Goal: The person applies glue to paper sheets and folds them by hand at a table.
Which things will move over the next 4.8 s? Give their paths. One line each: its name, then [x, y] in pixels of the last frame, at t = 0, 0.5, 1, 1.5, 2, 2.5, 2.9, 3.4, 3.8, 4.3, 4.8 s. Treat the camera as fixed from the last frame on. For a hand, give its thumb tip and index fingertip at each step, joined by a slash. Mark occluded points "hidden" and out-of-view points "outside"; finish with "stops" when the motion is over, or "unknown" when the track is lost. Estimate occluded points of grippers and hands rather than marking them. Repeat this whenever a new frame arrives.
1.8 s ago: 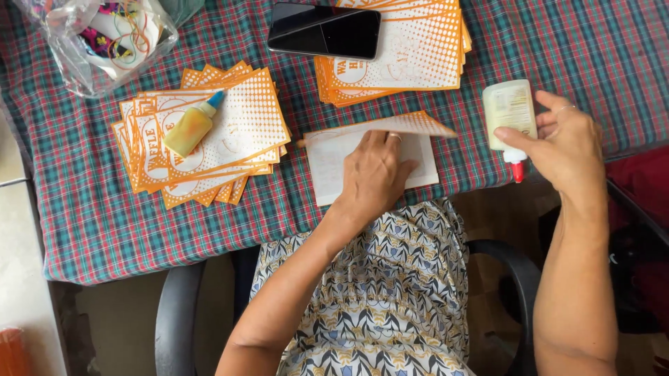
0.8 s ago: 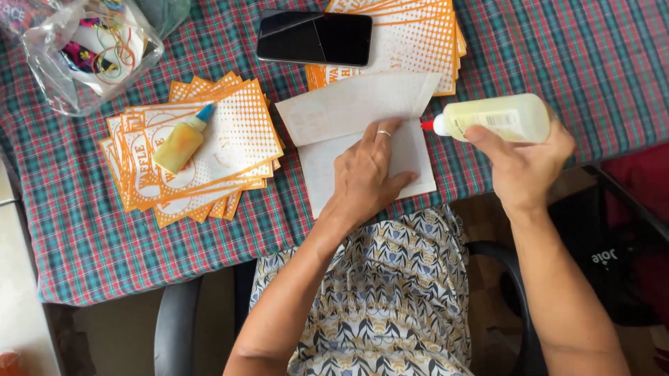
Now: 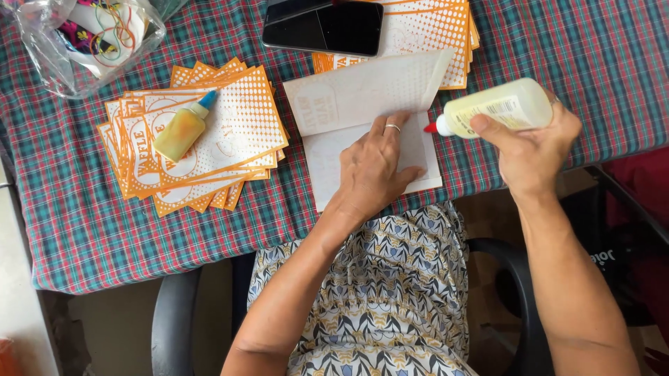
large glue bottle with red nozzle: [495, 110] [511, 160] [475, 179] [380, 192] [510, 124] stops
orange and white folded paper sheet: [368, 127] [366, 125] [366, 133] [358, 128] [370, 163] [365, 164] [366, 161] [366, 160] [369, 160] [370, 162] [364, 166]
left hand: [420, 171]/[405, 119] [419, 171]/[403, 118] [412, 147]/[405, 122] [396, 107]/[399, 148] [386, 219]/[389, 214] [331, 203]/[340, 195] [326, 208]/[338, 199] [328, 212]/[339, 202] [364, 182]/[354, 190] [357, 165]/[300, 132] [385, 198]/[297, 137]
right hand: [474, 116]/[504, 101] [491, 168]/[515, 156] [459, 185]/[482, 176] [375, 208]/[390, 182] [513, 113]/[528, 84] [430, 188]/[425, 182] [429, 184]/[425, 180] [426, 182]/[428, 174] [439, 187]/[416, 119] [439, 186]/[418, 118] [410, 209]/[387, 142]

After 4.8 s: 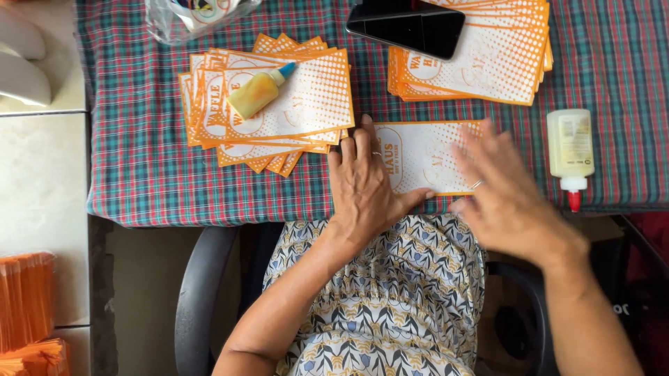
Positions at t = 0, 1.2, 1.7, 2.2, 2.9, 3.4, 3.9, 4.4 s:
large glue bottle with red nozzle: [571, 148] [571, 148] [571, 148] [571, 148] [572, 147] [623, 157] [581, 132] [578, 119]
orange and white folded paper sheet: [429, 158] [295, 107] stops
orange and white folded paper sheet: [476, 63] [469, 54] [446, 158] [454, 162] [442, 158] [434, 134] stops
left hand: [436, 194]/[366, 122] [310, 99]/[284, 62] [421, 178]/[429, 153] [431, 148]/[429, 145] [482, 171]/[479, 139] [469, 168]/[467, 121] stops
right hand: [458, 210]/[453, 140] [478, 110]/[465, 72] [509, 197]/[474, 162] [533, 179]/[499, 170] [562, 168]/[607, 130] [621, 169]/[648, 171] [552, 136]/[575, 125] [548, 124]/[576, 111]

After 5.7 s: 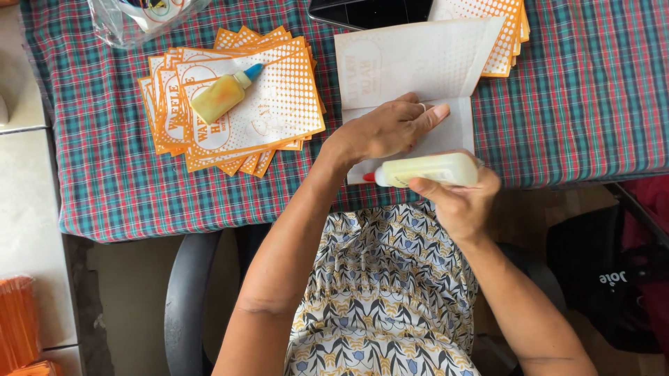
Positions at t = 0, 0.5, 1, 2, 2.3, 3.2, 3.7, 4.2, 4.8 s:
large glue bottle with red nozzle: [426, 171] [560, 110] [549, 117] stops
small glue bottle with blue nozzle: [223, 96] [223, 96] [223, 96] [223, 96] [223, 96] [114, 58] [226, 86] [223, 96] [223, 96]
orange and white folded paper sheet: [408, 102] [409, 135] [412, 138] [409, 139] [408, 140] [300, 60] [255, 104] stops
orange and white folded paper sheet: [465, 9] [465, 9] [465, 9] [465, 9] [465, 9] [465, 9] [447, 34] [427, 133] [416, 147]
left hand: [445, 106]/[429, 137] [453, 213]/[452, 209] [364, 186]/[373, 174] [428, 165]/[417, 133] [374, 134]/[352, 100] [139, 80]/[69, 49] [251, 103]/[202, 61] [367, 130]/[375, 109] [398, 152]/[399, 140]
right hand: [414, 180]/[431, 160] [566, 100]/[581, 91] [470, 169]/[470, 165] [470, 174]/[461, 102] [468, 172]/[460, 103] [354, 107]/[315, 74] [432, 92]/[420, 38] [464, 167]/[439, 153] [518, 161]/[495, 140]

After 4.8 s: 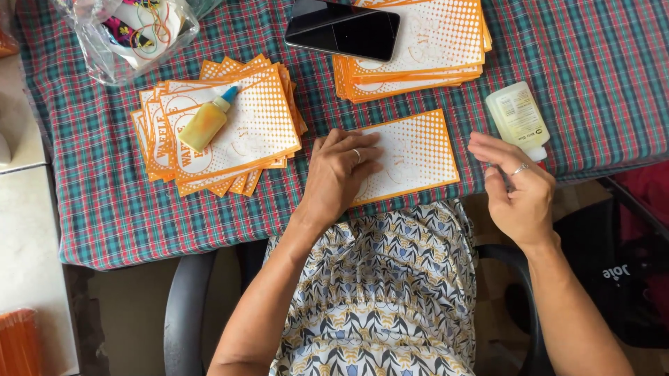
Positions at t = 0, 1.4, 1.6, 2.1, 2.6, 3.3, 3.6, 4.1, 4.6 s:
large glue bottle with red nozzle: [518, 120] [522, 123] [536, 122] [501, 112] [494, 107] [506, 140] [508, 150] [424, 184] [480, 143]
orange and white folded paper sheet: [397, 159] [392, 149] [377, 160] [368, 135] [368, 131] [366, 132] stops
left hand: [381, 164]/[381, 153] [419, 169]/[417, 143] [413, 163]/[408, 134] [414, 162]/[404, 120] [417, 167]/[403, 119] [418, 168]/[401, 119] [412, 165]/[400, 118] [398, 141]/[401, 149] [404, 150]/[411, 151]
right hand: [494, 166]/[469, 147] [517, 139]/[557, 93] [527, 139]/[546, 109] [477, 124]/[505, 106] [471, 116]/[496, 94] [487, 150]/[509, 129] [489, 162]/[512, 142] [415, 194]/[428, 172] [471, 156]/[488, 120]

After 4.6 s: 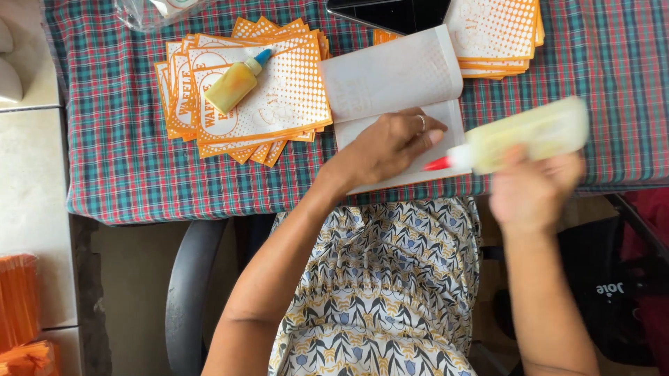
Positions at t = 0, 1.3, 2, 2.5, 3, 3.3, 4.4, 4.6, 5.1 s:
large glue bottle with red nozzle: [520, 136] [590, 120] stops
small glue bottle with blue nozzle: [235, 85] [235, 85] [235, 85] [235, 85] [235, 85] [235, 85] [238, 68] [258, 77] [248, 85]
orange and white folded paper sheet: [397, 110] [409, 143] [409, 142] [408, 143] [406, 145] [407, 146] [267, 95] [279, 96] [279, 96]
orange and white folded paper sheet: [481, 26] [481, 26] [481, 26] [481, 26] [481, 26] [481, 26] [481, 26] [466, 29] [462, 107]
left hand: [441, 133]/[445, 136] [359, 196]/[376, 179] [361, 194]/[373, 182] [384, 186]/[370, 185] [408, 152]/[371, 110] [405, 184]/[349, 118] [229, 91]/[214, 50] [282, 96]/[248, 54] [389, 114]/[401, 97]
right hand: [507, 149]/[528, 115] [460, 175]/[455, 167] [458, 174]/[456, 166] [465, 179]/[455, 135] [466, 176]/[452, 104] [467, 178]/[454, 107] [305, 119]/[293, 76] [457, 92]/[453, 20] [478, 160]/[458, 146]

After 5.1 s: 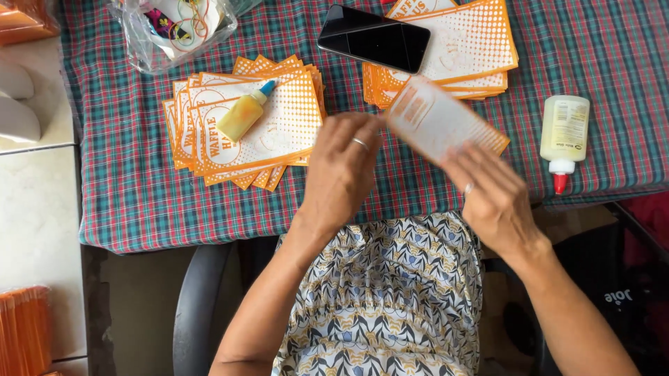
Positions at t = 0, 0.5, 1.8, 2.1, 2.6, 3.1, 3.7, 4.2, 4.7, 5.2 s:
large glue bottle with red nozzle: [565, 134] [565, 134] [611, 134] [533, 133] [520, 132] [573, 151] [516, 119] [516, 128] [524, 154] [529, 179]
orange and white folded paper sheet: [444, 127] [413, 168] [399, 160] [395, 134] stops
left hand: [375, 138]/[385, 122] [403, 180]/[402, 167] [434, 174]/[422, 144] [436, 177]/[429, 124] [435, 180]/[428, 124] [436, 181]/[427, 126] [437, 180]/[428, 124] [437, 181]/[427, 124] [437, 180]/[427, 125] [433, 172]/[427, 126]
right hand: [464, 175]/[444, 163] [485, 177]/[470, 165] [568, 145]/[593, 128] [508, 141]/[534, 128] [494, 140]/[526, 120] [512, 165]/[547, 148] [495, 124]/[526, 111] [497, 135]/[534, 121] [504, 159]/[527, 146] [511, 184]/[536, 174]

